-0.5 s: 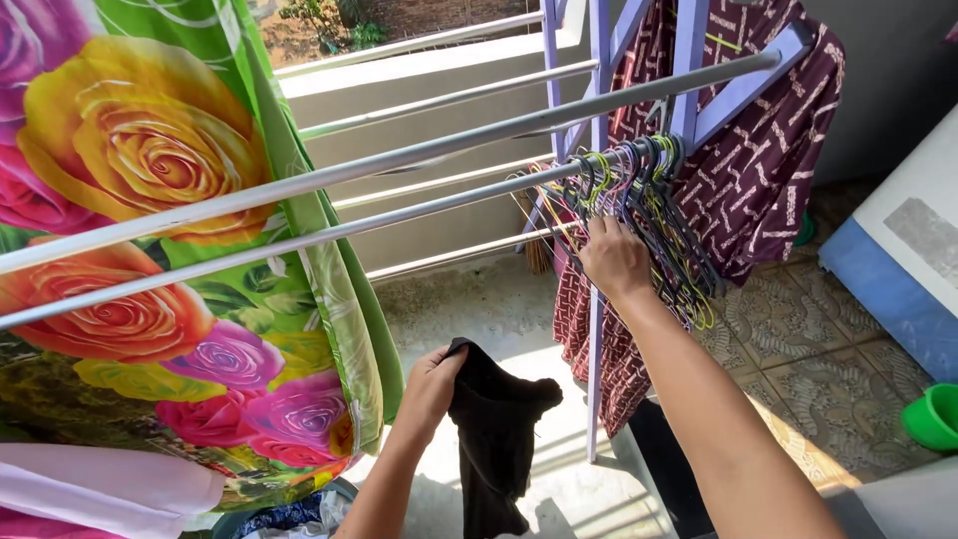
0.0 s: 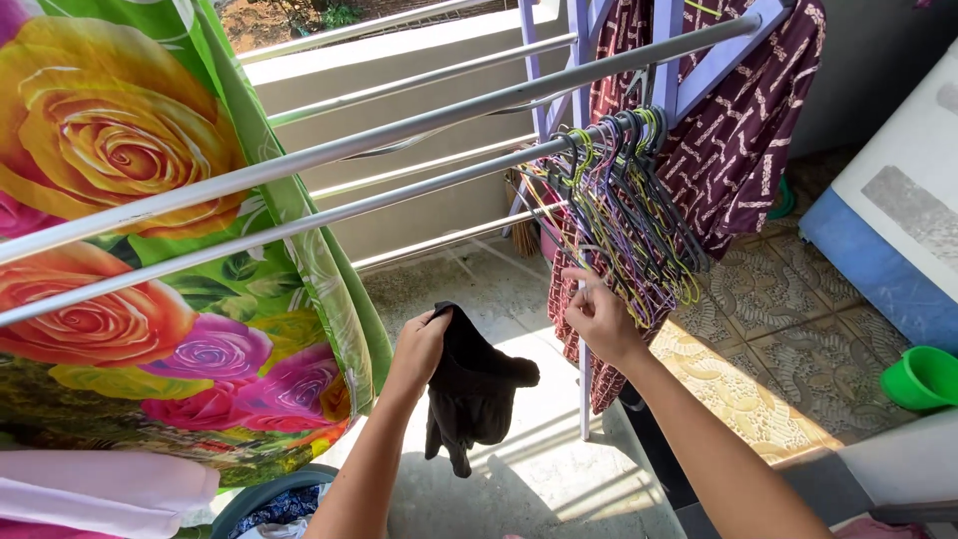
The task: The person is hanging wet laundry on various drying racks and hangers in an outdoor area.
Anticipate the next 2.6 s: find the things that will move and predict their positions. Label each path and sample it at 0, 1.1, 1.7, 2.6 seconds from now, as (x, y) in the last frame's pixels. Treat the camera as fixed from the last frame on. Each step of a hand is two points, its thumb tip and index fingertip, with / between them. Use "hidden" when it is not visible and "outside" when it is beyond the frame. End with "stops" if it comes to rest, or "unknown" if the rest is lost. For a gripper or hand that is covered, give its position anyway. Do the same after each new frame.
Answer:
black shorts: (472, 389) (342, 451) (298, 444) (26, 365)
thin wire hanger: (573, 258) (303, 375) (248, 344) outside
left hand: (448, 312)/(454, 331) (180, 401)/(190, 386) (184, 370)/(188, 365) outside
right hand: (580, 295)/(573, 280) (348, 375)/(353, 376) (298, 352)/(292, 331) outside

